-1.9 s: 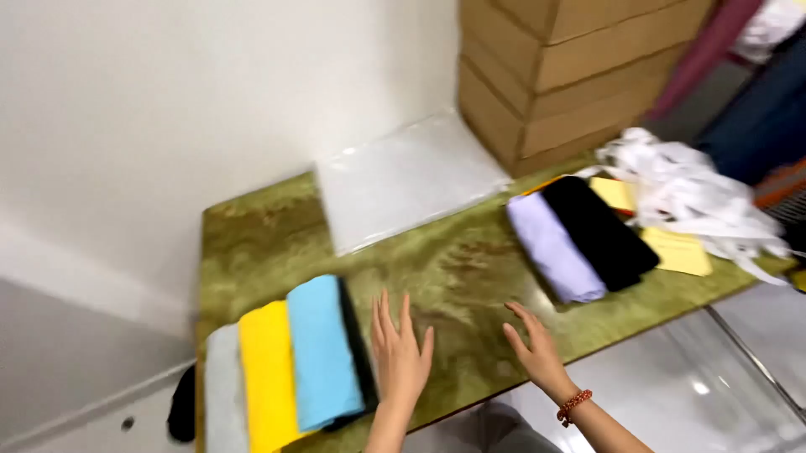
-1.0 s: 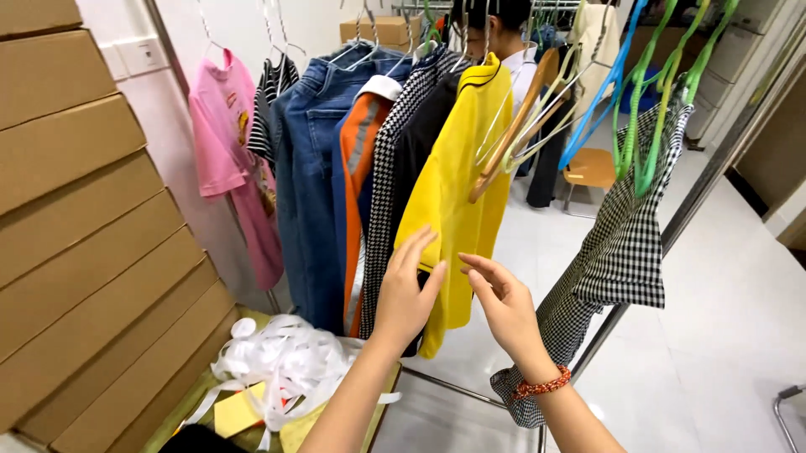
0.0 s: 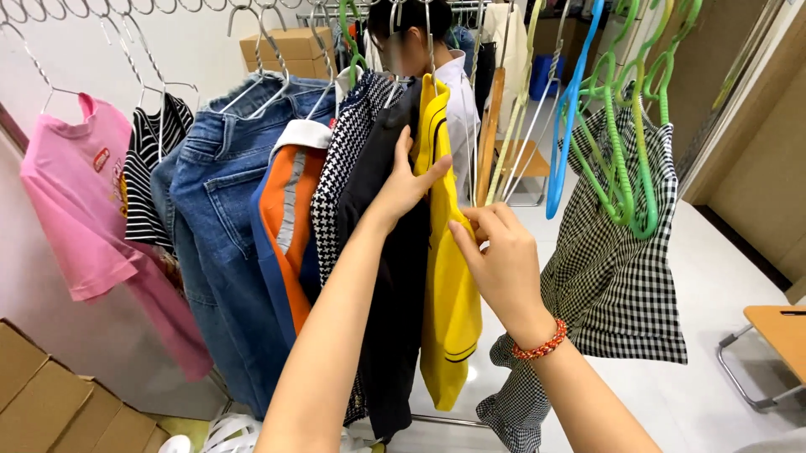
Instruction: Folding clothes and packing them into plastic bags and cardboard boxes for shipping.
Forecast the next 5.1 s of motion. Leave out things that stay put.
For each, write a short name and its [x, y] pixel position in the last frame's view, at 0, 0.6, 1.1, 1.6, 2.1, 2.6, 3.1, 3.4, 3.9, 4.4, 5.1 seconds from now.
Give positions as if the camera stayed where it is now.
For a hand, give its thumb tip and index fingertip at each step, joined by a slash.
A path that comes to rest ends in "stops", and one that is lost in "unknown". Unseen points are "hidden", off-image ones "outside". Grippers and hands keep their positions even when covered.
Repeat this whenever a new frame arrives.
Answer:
yellow polo shirt with black trim: [447, 252] [434, 252] [437, 277] [450, 287] [459, 306] [468, 344] [520, 409] outside outside outside outside
left hand: [452, 159]/[408, 128] [466, 205]/[450, 191] [436, 231]/[430, 200] [447, 230]/[425, 220] [442, 194]/[407, 141] [438, 222]/[437, 177] [498, 368]/[492, 356] [500, 441]/[486, 432] outside outside unknown
right hand: [455, 223]/[463, 216] [452, 222]/[455, 221] [465, 242]/[455, 226] [443, 247]/[445, 222] [458, 211]/[458, 198] [477, 235]/[472, 228] [514, 325]/[498, 331] [533, 365]/[515, 372] outside outside outside

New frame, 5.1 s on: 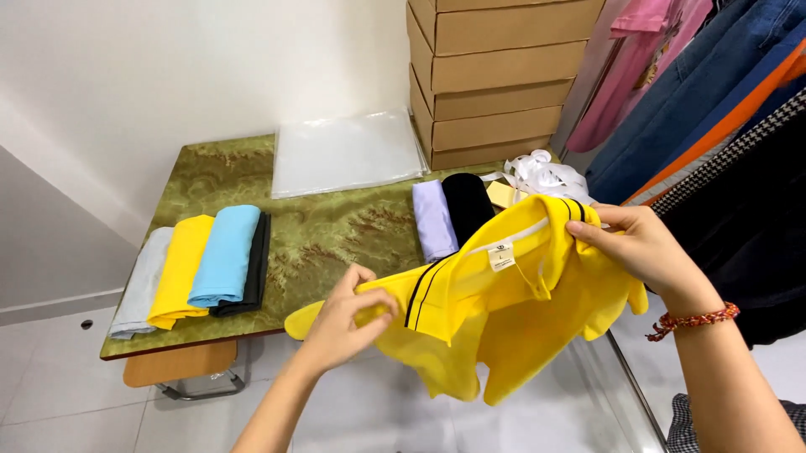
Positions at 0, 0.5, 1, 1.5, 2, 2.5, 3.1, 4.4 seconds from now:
yellow polo shirt with black trim: [491, 302] [484, 314] [462, 313] [431, 309] [415, 322] [404, 327] [395, 339] [442, 285]
left hand: [390, 316]/[393, 320] [401, 302]/[398, 293] [396, 297]/[383, 297] [378, 243]/[368, 241] [411, 259]/[422, 261] [397, 291]/[405, 278] [389, 281]/[390, 280] [377, 318]/[376, 304]
right hand: [570, 227]/[559, 230] [543, 239]/[573, 259] [542, 256]/[558, 274] [480, 242]/[490, 245] [434, 258]/[440, 262] [416, 277]/[412, 285] [405, 259]/[400, 259] [462, 216]/[466, 204]

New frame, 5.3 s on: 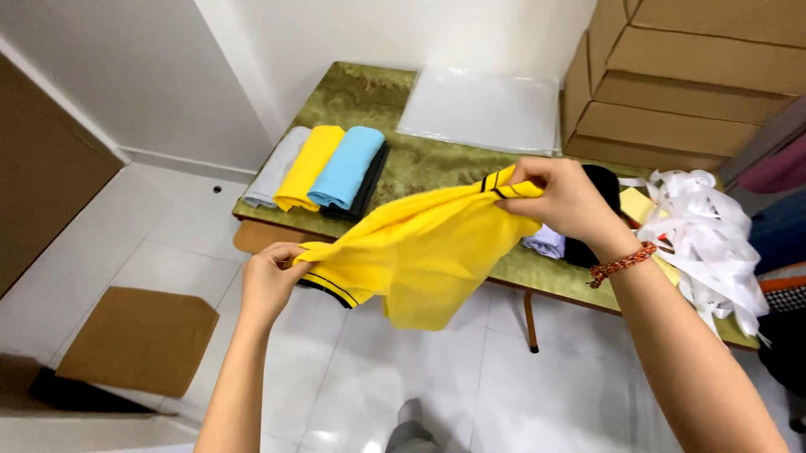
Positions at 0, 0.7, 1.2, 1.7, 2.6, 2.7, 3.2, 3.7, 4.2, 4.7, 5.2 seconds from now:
yellow polo shirt with black trim: [435, 249] [434, 190] [463, 134] [467, 138] [471, 117] [471, 117] [470, 139] [476, 138] [472, 138] [468, 146] [469, 156]
left hand: [313, 265]/[310, 256] [307, 152]/[299, 136] [373, 80]/[384, 81] [402, 111]/[411, 111] [460, 117]/[464, 88] [470, 132]/[477, 107] [473, 153]/[469, 137] [469, 102]/[458, 99] [465, 109]/[466, 108] [456, 117]/[457, 123] [459, 126]/[454, 117]
right hand: [506, 205]/[510, 190] [519, 99]/[524, 79] [534, 29]/[539, 18] [502, 94]/[506, 92] [481, 104]/[481, 113] [491, 102]/[487, 110] [457, 124]/[460, 115] [503, 106]/[527, 106] [502, 113]/[507, 108] [486, 128]/[494, 130] [495, 131]/[520, 120]

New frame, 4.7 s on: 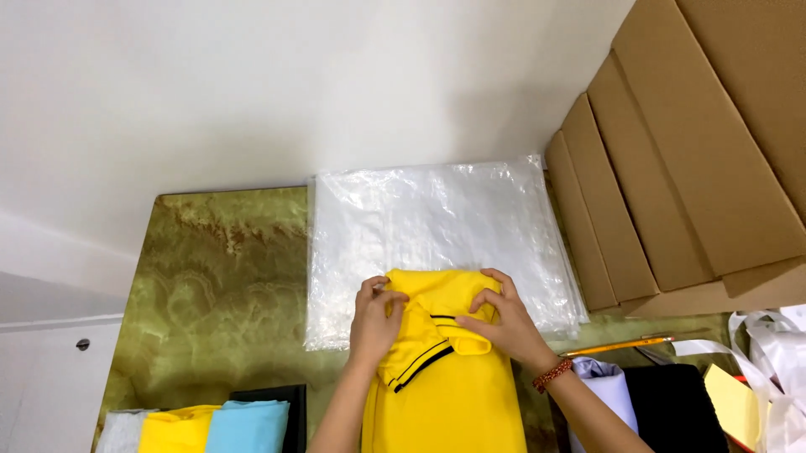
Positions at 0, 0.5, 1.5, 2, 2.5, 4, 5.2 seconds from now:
yellow polo shirt with black trim: [441, 365] [443, 365] [451, 369] [446, 377] [449, 446] outside outside
left hand: [401, 303]/[405, 302] [408, 295]/[392, 269] [467, 322]/[463, 294] [410, 301]/[407, 286] [384, 420]/[396, 405] outside [385, 444]/[398, 424]
right hand: [461, 321]/[474, 313] [475, 312]/[504, 263] [490, 276]/[514, 271] [481, 314]/[491, 296] [519, 386]/[516, 395] outside [477, 434]/[481, 404]

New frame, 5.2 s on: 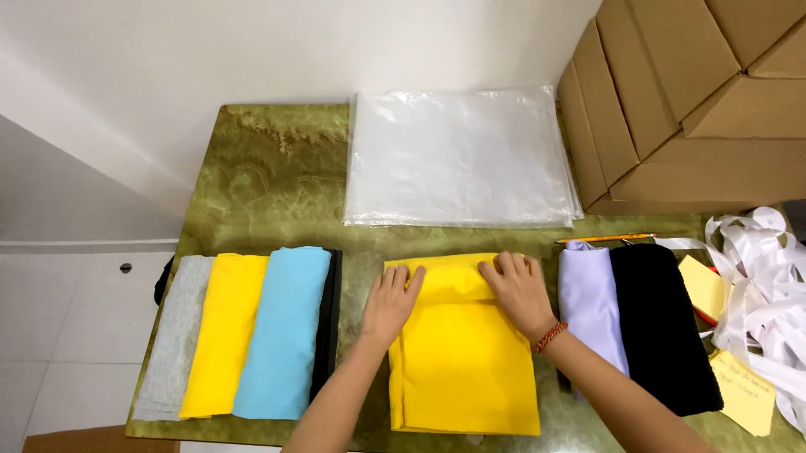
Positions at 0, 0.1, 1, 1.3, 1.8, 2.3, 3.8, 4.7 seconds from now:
yellow polo shirt with black trim: [461, 342] [467, 344] [474, 376] [476, 389] [467, 395] [473, 406] [160, 346] [151, 329]
left hand: [408, 285]/[420, 270] [402, 320]/[425, 293] [423, 377]/[440, 354] [454, 397]/[442, 390] [455, 396]/[463, 366] [473, 421]/[474, 392] [177, 370]/[154, 339] [271, 338]/[268, 302]
right hand: [482, 296]/[488, 270] [500, 305]/[487, 289] [518, 372]/[512, 342] [524, 421]/[518, 396] [499, 397]/[501, 386] [484, 375]/[523, 381] [168, 312]/[214, 252] [319, 375]/[330, 368]

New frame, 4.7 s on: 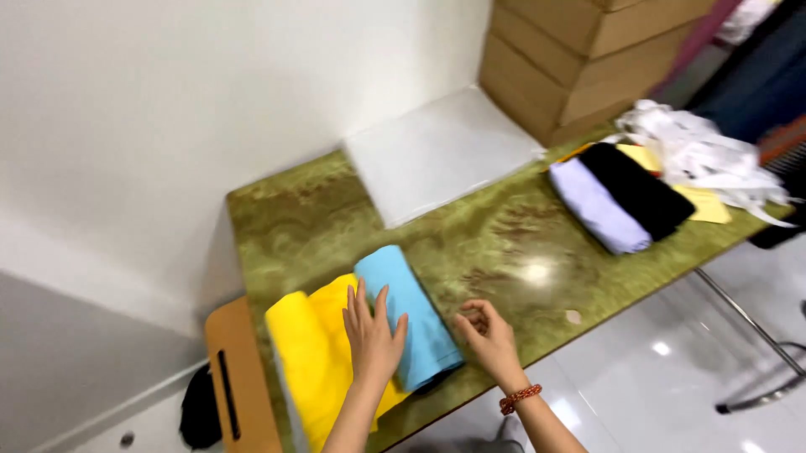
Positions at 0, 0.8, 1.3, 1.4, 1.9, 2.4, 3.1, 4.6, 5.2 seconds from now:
left hand: [402, 316]/[386, 290] outside/[805, 256] outside outside outside outside outside outside outside
right hand: [457, 318]/[460, 311] outside outside outside outside outside outside outside outside

